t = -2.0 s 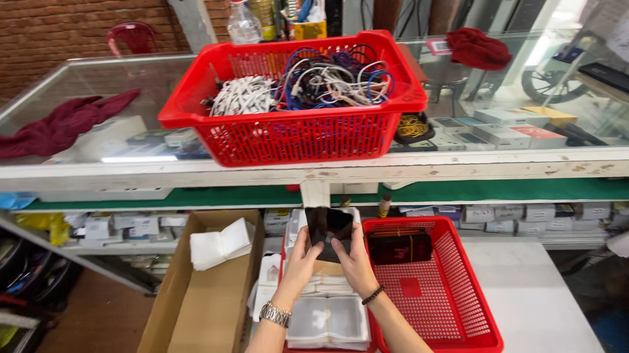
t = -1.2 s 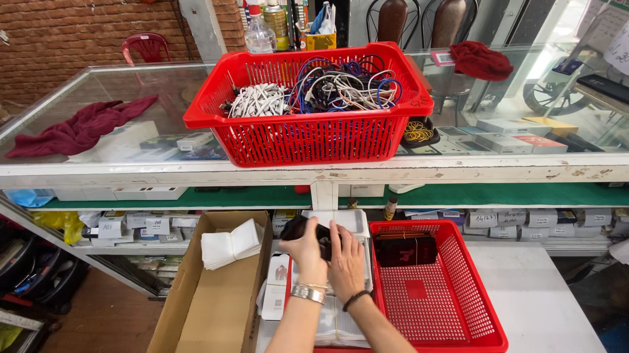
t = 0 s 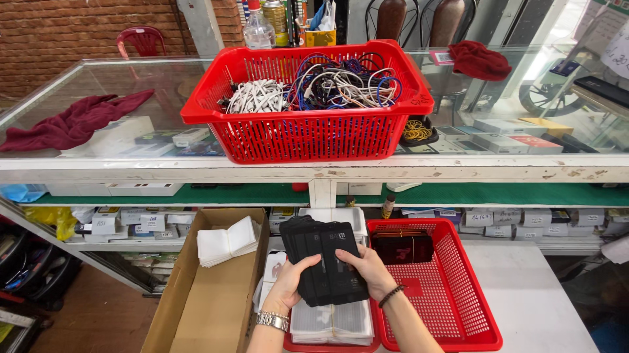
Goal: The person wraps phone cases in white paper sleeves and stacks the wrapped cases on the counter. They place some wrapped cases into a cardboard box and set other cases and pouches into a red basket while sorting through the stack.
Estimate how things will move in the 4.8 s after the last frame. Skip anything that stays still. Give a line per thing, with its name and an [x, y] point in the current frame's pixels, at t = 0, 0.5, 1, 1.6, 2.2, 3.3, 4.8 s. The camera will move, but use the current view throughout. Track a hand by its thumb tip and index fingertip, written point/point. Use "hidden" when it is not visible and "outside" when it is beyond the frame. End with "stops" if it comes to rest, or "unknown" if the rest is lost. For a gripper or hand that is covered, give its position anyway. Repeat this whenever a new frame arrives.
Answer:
stack of black screen protectors: [324, 262] [329, 258] [327, 258] [326, 259] [325, 258] [331, 222] [308, 230]
left hand: [313, 256]/[319, 251] [308, 248]/[312, 248] [310, 247]/[313, 245] [312, 245]/[312, 243] [308, 246]/[311, 248] [322, 223]/[312, 203] [315, 212]/[304, 221]
right hand: [346, 246]/[344, 247] [355, 246]/[352, 245] [354, 247]/[350, 245] [348, 246]/[342, 247] [351, 246]/[341, 247] [331, 218]/[336, 201] [326, 252]/[336, 217]

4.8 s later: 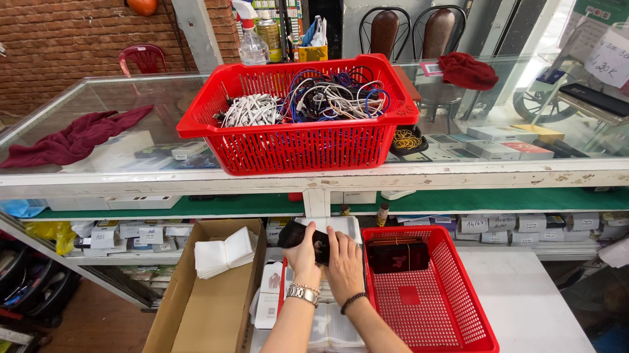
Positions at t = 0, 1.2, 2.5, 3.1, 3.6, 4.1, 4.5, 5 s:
stack of black screen protectors: [305, 240] [336, 231] [320, 264] [322, 272] [363, 259] [397, 252] [402, 255] [400, 262]
yellow rubber band: hidden hidden [363, 236] [329, 252] [351, 260] [392, 255] [404, 258] hidden
left hand: [311, 221]/[301, 231] [312, 231]/[340, 239] [318, 263]/[345, 263] [331, 263]/[340, 256] [348, 234]/[351, 237] [345, 249]/[341, 239] [309, 254]/[317, 249] [285, 258]/[283, 255]
right hand: [323, 261]/[332, 226] [399, 142]/[402, 139] [371, 204]/[356, 209] [355, 242]/[347, 240] [340, 283]/[362, 239] [371, 256]/[379, 250] [378, 234]/[382, 252] [369, 236]/[372, 231]

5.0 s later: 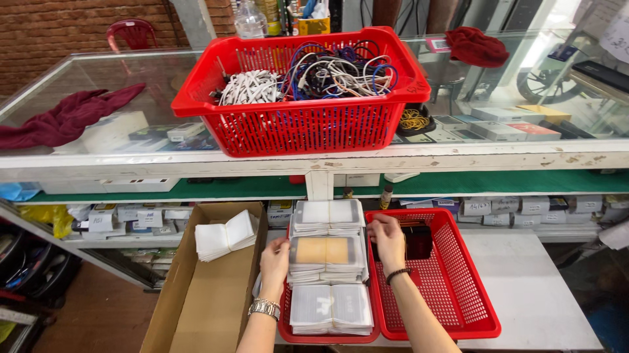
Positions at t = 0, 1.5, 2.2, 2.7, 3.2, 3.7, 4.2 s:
bundle of white-sleeved protectors with logo: [330, 307] [323, 310] [345, 303] [381, 236] [387, 228] [380, 230] [372, 234]
bundle of yellow-faced sleeves: [324, 251] [324, 251] [324, 251] [329, 252] [332, 268] [334, 275] [315, 251]
left hand: [286, 241]/[284, 238] [291, 246]/[283, 246] [303, 237]/[292, 226] [333, 276]/[328, 235] [333, 299]/[332, 251] [334, 302]/[337, 252] [340, 323]/[328, 296]
right hand: [371, 219]/[374, 214] [327, 331]/[326, 285] [336, 303]/[329, 280] [387, 219]/[368, 225] [398, 209]/[374, 214] [387, 212]/[362, 221] [373, 222]/[357, 229]

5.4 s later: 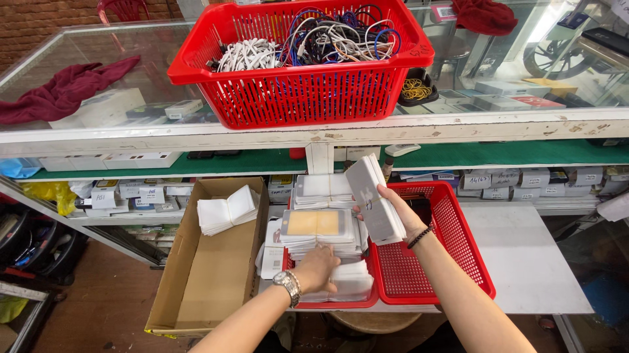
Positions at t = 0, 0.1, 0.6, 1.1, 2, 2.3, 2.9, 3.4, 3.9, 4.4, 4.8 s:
bundle of white-sleeved protectors with logo: [374, 199] [374, 200] [385, 190] [320, 202] [251, 216] [258, 215] [257, 216] [255, 218] [253, 222] [299, 234] [255, 236]
bundle of white-sleeved protectors: [336, 279] [337, 279] [325, 238] [333, 230] [268, 221] [277, 220] [279, 222] [277, 222] [276, 223] [319, 244] [276, 243]
bundle of yellow-faced sleeves: [316, 224] [316, 224] hidden hidden [318, 247] [329, 278] [333, 280] [333, 280] hidden hidden hidden
bundle of yellow-faced sleeves: hidden hidden hidden hidden hidden [324, 233] [324, 233] [320, 234] [321, 274] [327, 280] [327, 280]
left hand: [335, 292]/[335, 264] [338, 293]/[335, 268] [327, 241]/[326, 219] [297, 201]/[311, 198] [230, 209]/[248, 199] [238, 207]/[254, 200] [239, 208]/[257, 202] [236, 210]/[255, 204] [237, 212]/[255, 206] [287, 219]/[302, 218] [238, 223]/[259, 221]
right hand: [382, 185]/[358, 194] [382, 185]/[360, 193] [394, 176]/[370, 179] [309, 214]/[332, 175] [321, 273]/[325, 236] [323, 300]/[324, 259] [324, 208]/[325, 178] [318, 257]/[320, 217] [318, 295]/[323, 251] [329, 208]/[335, 180] [328, 213]/[336, 181]

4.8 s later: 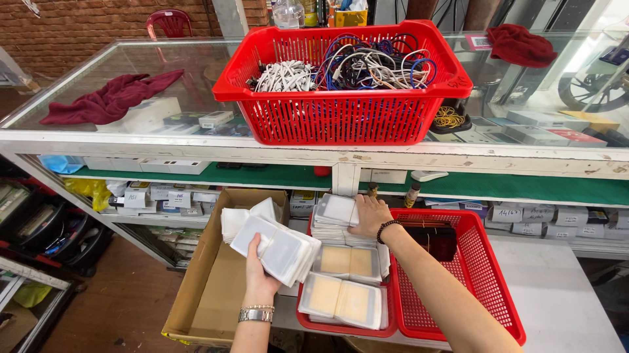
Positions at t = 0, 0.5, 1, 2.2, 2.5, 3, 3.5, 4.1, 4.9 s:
bundle of white-sleeved protectors with logo: [272, 248] [270, 236] [314, 244] [416, 229] [403, 232] [330, 250] [335, 252] [326, 236] [331, 239]
bundle of white-sleeved protectors: [298, 261] [298, 246] [334, 265] [410, 258] [394, 261] [338, 278] [339, 284] stops
bundle of white sleeves with gray ends: [346, 211] [338, 258] [361, 252] [353, 250] [348, 207] [354, 209] stops
left hand: [257, 234]/[277, 233] [254, 223]/[271, 219] [304, 221]/[317, 227] [344, 270]/[341, 234] [343, 231]/[343, 191] [318, 226]/[319, 232] [321, 234]/[308, 223] [312, 226]/[316, 219] [326, 248]/[321, 229]
right hand: [347, 233]/[357, 200] [341, 284]/[343, 237] [348, 224]/[351, 218] [429, 219]/[416, 220] [412, 223]/[401, 228] [333, 240]/[347, 227] [343, 245]/[357, 235] [335, 238]/[344, 221] [330, 237]/[336, 237]

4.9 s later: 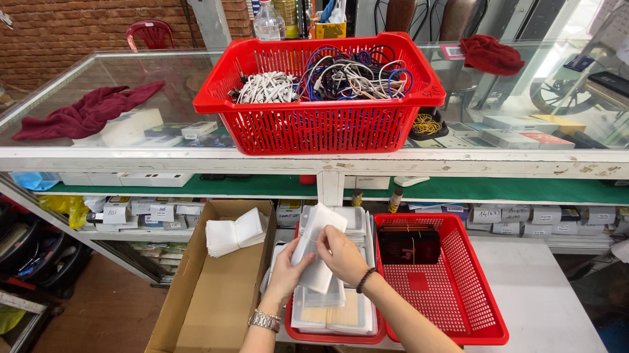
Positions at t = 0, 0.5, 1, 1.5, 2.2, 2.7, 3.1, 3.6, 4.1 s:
bundle of white-sleeved protectors with logo: [318, 247] [311, 258] [323, 261] [323, 254] [327, 270] [328, 278] [328, 278] [328, 278] [332, 254]
single black screen protector: hidden hidden hidden hidden [329, 224] [402, 230] [413, 278] stops
single white paper sleeve: hidden hidden hidden [314, 246] [329, 245] [375, 264] [335, 246] [324, 248] [234, 299]
left hand: [314, 256]/[308, 237] [295, 262]/[303, 250] [319, 259]/[306, 251] [309, 245]/[306, 238] [331, 236]/[337, 236] [377, 260]/[366, 265] [334, 237]/[337, 241] [320, 244]/[317, 243] [238, 269]/[205, 259]
right hand: [318, 245]/[324, 244] [345, 198]/[345, 200] [345, 216]/[348, 211] [339, 247]/[349, 247] [338, 254]/[334, 240] [417, 215]/[409, 214] [429, 254]/[455, 251] [355, 205]/[354, 215] [343, 250]/[352, 251]

